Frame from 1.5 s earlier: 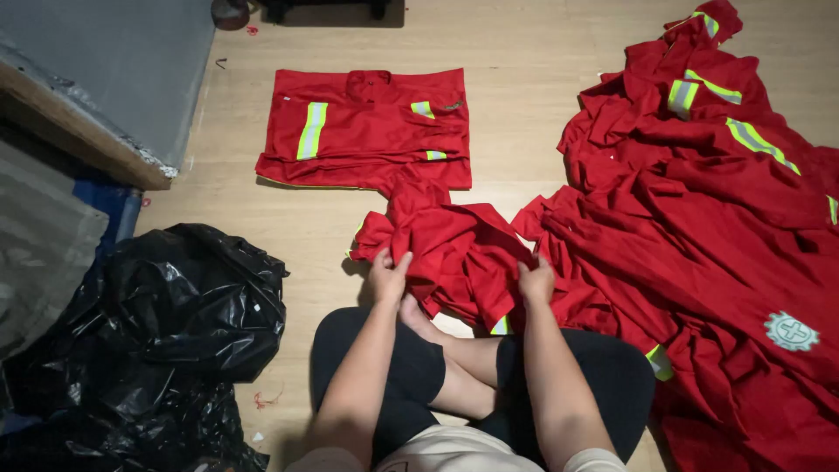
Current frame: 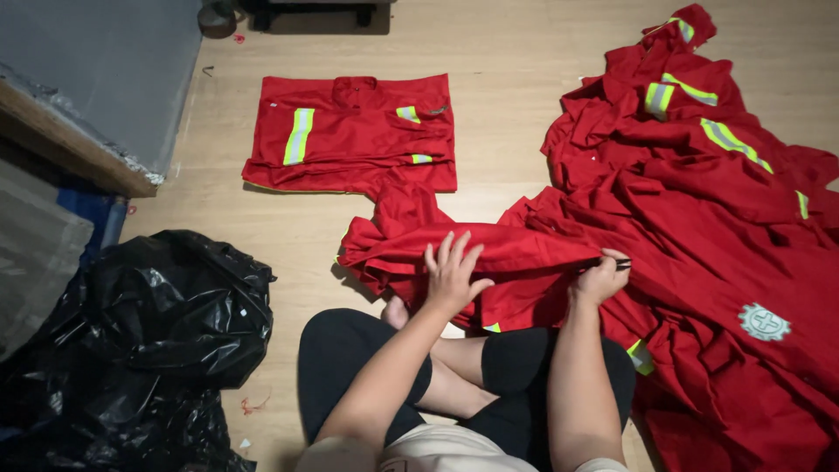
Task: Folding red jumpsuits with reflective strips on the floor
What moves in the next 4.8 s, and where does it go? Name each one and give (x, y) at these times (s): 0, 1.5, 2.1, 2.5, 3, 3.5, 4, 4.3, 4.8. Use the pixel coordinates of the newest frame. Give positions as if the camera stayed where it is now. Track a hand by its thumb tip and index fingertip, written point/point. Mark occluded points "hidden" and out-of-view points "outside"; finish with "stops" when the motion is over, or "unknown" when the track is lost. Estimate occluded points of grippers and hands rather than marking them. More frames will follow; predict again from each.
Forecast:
red jumpsuit with reflective strips and green badge: (459, 256) (428, 259) (423, 256) (420, 255) (419, 268) (427, 265) (417, 265) stops
small black thread snips: (621, 265) hidden (455, 288) (466, 290) hidden hidden hidden hidden hidden
left hand: (492, 283)/(481, 247) (393, 254)/(389, 239) (393, 267)/(388, 250) (391, 272)/(383, 266) (330, 267)/(309, 269) (424, 314)/(437, 283) (322, 273)/(309, 273) (321, 272)/(309, 273) (348, 263)/(316, 253)
right hand: (601, 259)/(600, 256) (463, 285)/(467, 265) (440, 283)/(442, 275) (447, 290)/(455, 304) (456, 289)/(462, 277) (439, 313)/(433, 302) (504, 270)/(523, 246) (502, 262)/(541, 246) (518, 251)/(519, 256)

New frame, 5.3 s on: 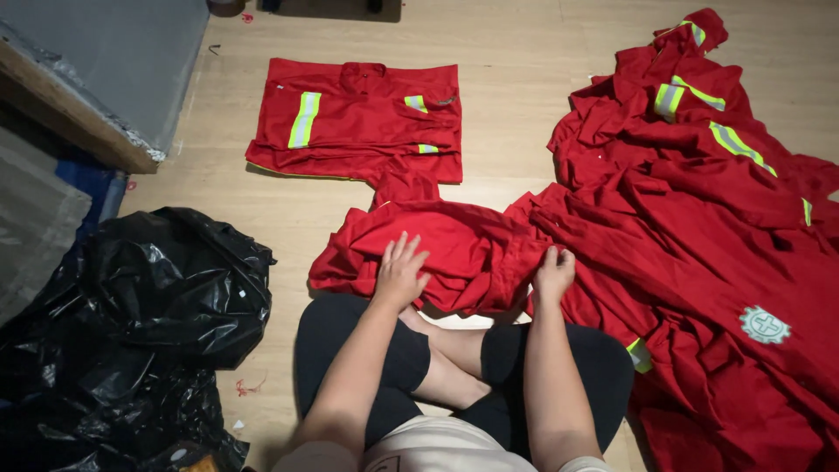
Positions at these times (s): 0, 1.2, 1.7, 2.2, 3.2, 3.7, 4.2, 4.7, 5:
red jumpsuit with reflective strips and green badge: (430, 252) (431, 245) (427, 241) (424, 246) (406, 250) (398, 246) (393, 244) stops
small black thread snips: hidden hidden (552, 249) hidden hidden hidden hidden (466, 283) (468, 282)
left hand: (428, 276)/(427, 254) (339, 243)/(345, 230) (513, 272)/(502, 277) (502, 276)/(493, 276) (478, 271)/(494, 260) (452, 275)/(460, 240) (448, 273)/(449, 270) stops
right hand: (551, 245)/(558, 247) (546, 235)/(542, 242) (542, 241)/(538, 249) (521, 256)/(521, 261) (519, 260)/(519, 267) (492, 272)/(487, 264) (476, 280)/(466, 273) (452, 285)/(452, 278) (474, 267)/(472, 269)

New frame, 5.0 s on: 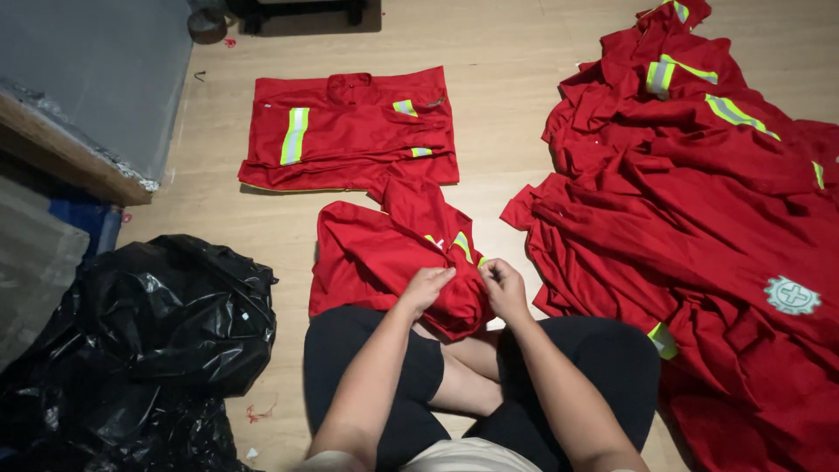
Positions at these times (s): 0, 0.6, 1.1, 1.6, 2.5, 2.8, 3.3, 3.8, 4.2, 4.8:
red jumpsuit with reflective strips and green badge: (396, 254) (393, 251) (398, 252) (398, 252) (397, 249) (397, 251) (396, 252) (396, 252) (399, 253) (426, 245)
small black thread snips: (478, 285) (483, 280) (516, 264) (503, 270) (477, 282) (475, 285) (474, 280) (474, 279) (515, 266) (569, 252)
left hand: (457, 272)/(460, 278) (454, 271)/(454, 282) (467, 293)/(466, 275) (462, 282)/(463, 270) (460, 282)/(464, 269) (460, 281)/(464, 269) (461, 285)/(464, 271) (463, 286)/(465, 272) (448, 273)/(447, 269) (462, 284)/(444, 243)
right hand: (482, 269)/(480, 271) (467, 275)/(466, 279) (504, 270)/(508, 245) (489, 282)/(482, 268) (479, 291)/(476, 270) (477, 292)/(473, 272) (476, 288)/(472, 270) (477, 285)/(475, 274) (496, 270)/(498, 255) (550, 244)/(551, 256)

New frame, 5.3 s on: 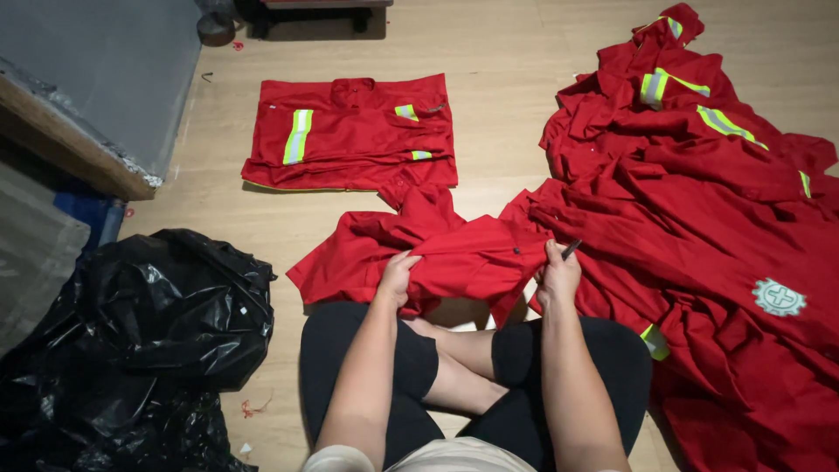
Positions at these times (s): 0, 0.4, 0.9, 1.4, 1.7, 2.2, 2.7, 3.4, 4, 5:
red jumpsuit with reflective strips and green badge: (426, 252) (421, 246) (402, 239) (413, 241) (442, 235) (470, 253) (448, 251) (433, 244) (459, 217) (445, 231)
small black thread snips: (570, 249) (547, 252) (530, 257) (505, 254) (558, 259) (636, 266) hidden hidden hidden hidden
left hand: (421, 256)/(424, 248) (405, 244)/(407, 239) (379, 238)/(385, 232) (392, 240)/(410, 235) (394, 263)/(388, 247) (405, 256)/(386, 238) (436, 277)/(442, 279) (372, 257)/(369, 240) (382, 241)/(371, 218) (358, 261)/(353, 249)
right hand: (549, 241)/(550, 247) (524, 246)/(532, 243) (507, 254)/(510, 256) (475, 256)/(486, 259) (564, 248)/(574, 239) (611, 253)/(625, 252) (432, 310)/(423, 301) (476, 276)/(488, 268) (530, 191)/(529, 184) (502, 245)/(509, 211)

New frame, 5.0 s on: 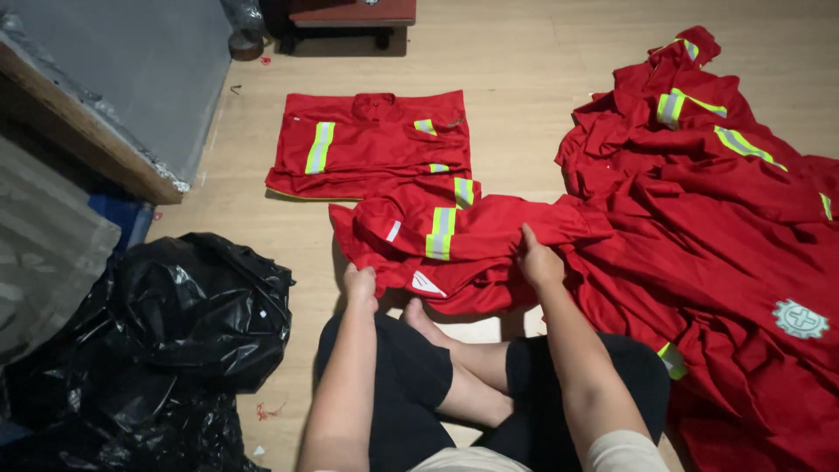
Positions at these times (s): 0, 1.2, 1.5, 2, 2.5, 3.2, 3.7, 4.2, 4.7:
red jumpsuit with reflective strips and green badge: (461, 244) (454, 252) (450, 254) (480, 227) (482, 238) (483, 240) (482, 240) stops
small black thread snips: hidden hidden hidden hidden hidden (587, 255) (622, 259) (595, 270) (595, 271)
left hand: (375, 271)/(369, 259) (363, 276)/(360, 250) (359, 278)/(355, 256) (369, 260)/(336, 257) (409, 267)/(393, 269) (418, 272)/(391, 257) (401, 270)/(376, 255) (393, 273)/(395, 256) (442, 295)/(439, 294)
right hand: (519, 259)/(526, 226) (518, 221)/(512, 206) (494, 232)/(485, 228) (616, 239)/(620, 232) (589, 248)/(594, 246) (566, 257)/(572, 257) (605, 256)/(611, 257) (582, 275)/(590, 271) (576, 273)/(589, 268)

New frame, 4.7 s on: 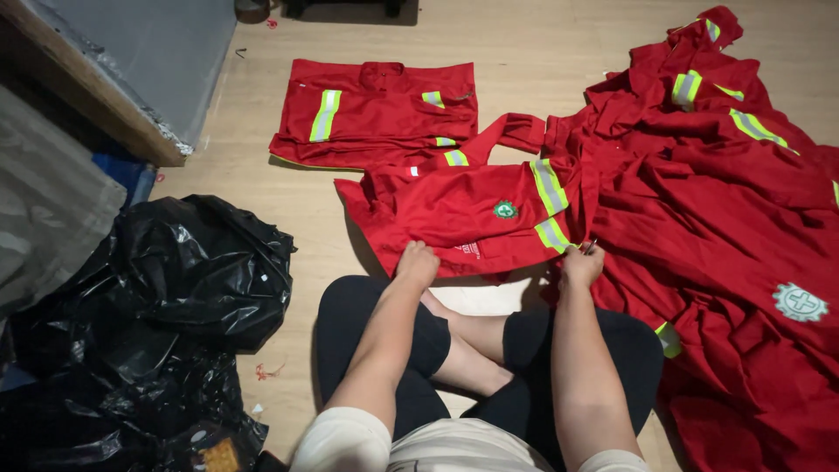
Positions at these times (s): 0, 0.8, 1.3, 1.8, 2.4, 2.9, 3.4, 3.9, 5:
small black thread snips: (589, 246) (469, 273) (434, 275) (429, 276) (480, 251) (476, 252) (497, 266) (507, 275) hidden
left hand: (434, 264)/(432, 264) (423, 255)/(420, 243) (422, 252)/(420, 241) (423, 252)/(421, 244) (374, 228)/(345, 231) (354, 231)/(354, 234) (388, 224)/(385, 218) (429, 279)/(429, 273) (450, 279)/(463, 277)
right hand: (569, 248)/(582, 244) (464, 279)/(460, 257) (434, 284)/(438, 270) (427, 283)/(430, 275) (483, 256)/(479, 252) (479, 256)/(474, 255) (481, 257)/(486, 262) (493, 258)/(502, 264) (536, 254)/(530, 267)

